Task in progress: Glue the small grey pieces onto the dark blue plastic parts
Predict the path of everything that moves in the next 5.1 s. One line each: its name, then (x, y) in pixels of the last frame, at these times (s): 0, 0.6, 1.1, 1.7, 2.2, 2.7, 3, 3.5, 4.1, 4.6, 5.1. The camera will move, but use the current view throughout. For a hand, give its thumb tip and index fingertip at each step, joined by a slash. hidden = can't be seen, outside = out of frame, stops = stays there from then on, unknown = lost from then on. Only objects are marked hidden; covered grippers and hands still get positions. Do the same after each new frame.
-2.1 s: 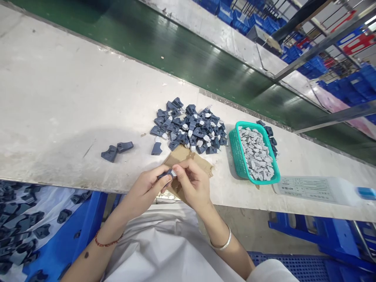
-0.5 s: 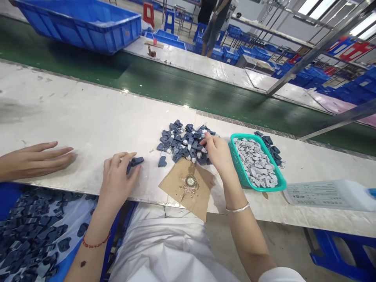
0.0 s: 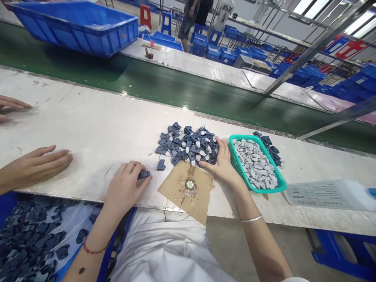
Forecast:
pile of blue parts with grey tips: (188, 146) (188, 141) (168, 127) (93, 119) (87, 127) (67, 124) (94, 123) stops
dark blue plastic part: (144, 174) (144, 174) (144, 174) (144, 174) (144, 174) (144, 174) (144, 174) (158, 165) (165, 177) (171, 181) (181, 181)
small grey piece: hidden hidden hidden hidden hidden hidden hidden hidden (241, 162) (208, 177) (193, 185)
few blue parts with grey tips: hidden (195, 118) (195, 118) (195, 118) (182, 112) (134, 117) (138, 117) stops
left hand: (149, 175)/(145, 174) (175, 168)/(172, 136) (163, 149)/(158, 127) (119, 145)/(103, 114) (156, 152)/(159, 154) (117, 143)/(120, 141) (140, 186)/(145, 173) (156, 169)/(157, 165) (165, 176)/(163, 171) (172, 184)/(173, 179) (183, 185)/(183, 182)
right hand: (198, 161)/(214, 139) (191, 157)/(203, 132) (170, 141)/(176, 119) (101, 133)/(104, 110) (175, 110)/(175, 106) (127, 114)/(129, 106) (185, 129)/(180, 125) (243, 159)/(240, 158) (244, 161)/(237, 158) (209, 173)/(204, 174) (193, 182)/(186, 182)

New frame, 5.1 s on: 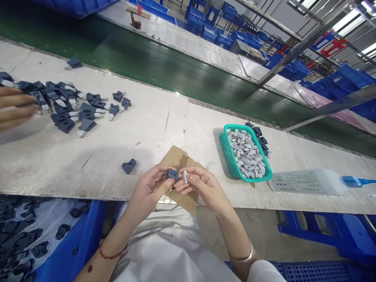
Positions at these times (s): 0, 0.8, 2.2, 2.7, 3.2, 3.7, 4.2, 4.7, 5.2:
dark blue plastic part: (173, 174) (166, 174) (162, 176) (162, 177) (163, 176) (167, 177) (193, 147) stops
dark blue plastic part: (129, 165) (129, 165) (129, 165) (129, 165) (129, 165) (129, 165) (130, 168) (150, 174) (164, 174)
small grey piece: (186, 177) (182, 172) (180, 175) (172, 176) (172, 175) (172, 171) (199, 151) stops
left hand: (176, 178)/(175, 174) (167, 177)/(168, 172) (163, 177)/(164, 173) (163, 177)/(166, 174) (168, 177)/(169, 175) (168, 174)/(172, 176) (136, 169)/(136, 163) (155, 173)/(152, 168) (170, 179)/(166, 173)
right hand: (186, 175)/(179, 174) (186, 174)/(180, 173) (182, 173)/(183, 175) (175, 175)/(176, 176) (173, 175)/(173, 179) (174, 168)/(175, 171) (216, 147)/(214, 149) (235, 153)/(235, 152) (227, 151)/(223, 152)

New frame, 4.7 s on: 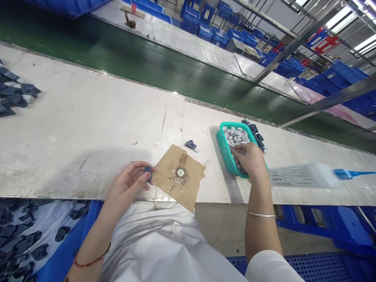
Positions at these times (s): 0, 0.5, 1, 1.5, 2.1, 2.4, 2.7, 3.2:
dark blue plastic part: (147, 173) (162, 173) (165, 176) (165, 177) (168, 180) stops
small grey piece: hidden (220, 152) hidden hidden (179, 174) (175, 175) (173, 175) (172, 176)
left hand: (152, 172)/(150, 167) (167, 177)/(164, 172) (169, 180)/(171, 176) (169, 181)/(172, 178) stops
right hand: (232, 150)/(232, 150) (223, 148)/(219, 150) (181, 164)/(187, 173) (181, 168)/(187, 178) (179, 162)/(182, 176) (175, 164)/(177, 177) (172, 166)/(178, 183) (172, 166)/(179, 183)

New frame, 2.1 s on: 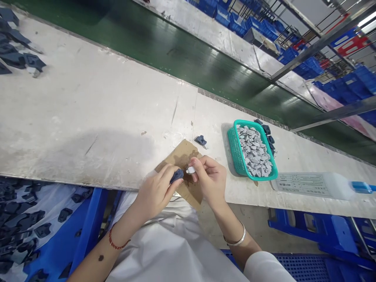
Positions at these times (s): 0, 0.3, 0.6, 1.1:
small grey piece: (190, 170) (186, 170) (182, 170) (182, 171)
right hand: (192, 157)/(192, 172) (187, 159)/(186, 173) (183, 161)/(187, 178) (184, 161)/(187, 179)

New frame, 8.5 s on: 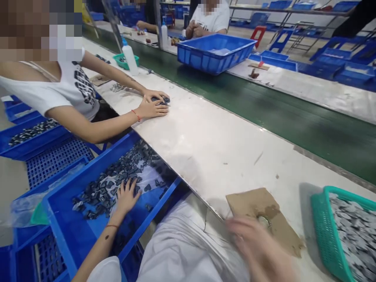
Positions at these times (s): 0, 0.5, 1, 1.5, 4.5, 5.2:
white liner sheet: (144, 179) (144, 179) (144, 179) (144, 179) (133, 168) (157, 193)
left hand: (139, 189)/(136, 180) (137, 171)/(136, 165) (145, 154)/(144, 149) (129, 185)/(131, 178) (145, 178)/(144, 178) unknown
right hand: (237, 244)/(228, 230) (140, 185)/(141, 169) (147, 186)/(149, 167) (149, 182)/(153, 167) unknown

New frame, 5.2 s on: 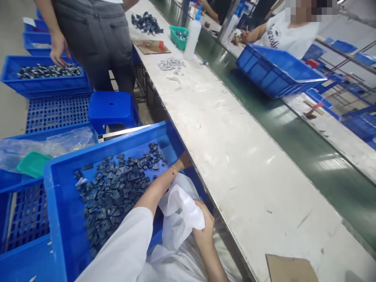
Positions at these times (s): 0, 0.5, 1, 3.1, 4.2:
white liner sheet: (181, 210) (179, 184) (178, 165) hidden (176, 166)
handful of dark blue plastic parts: hidden hidden hidden (182, 166) (248, 181)

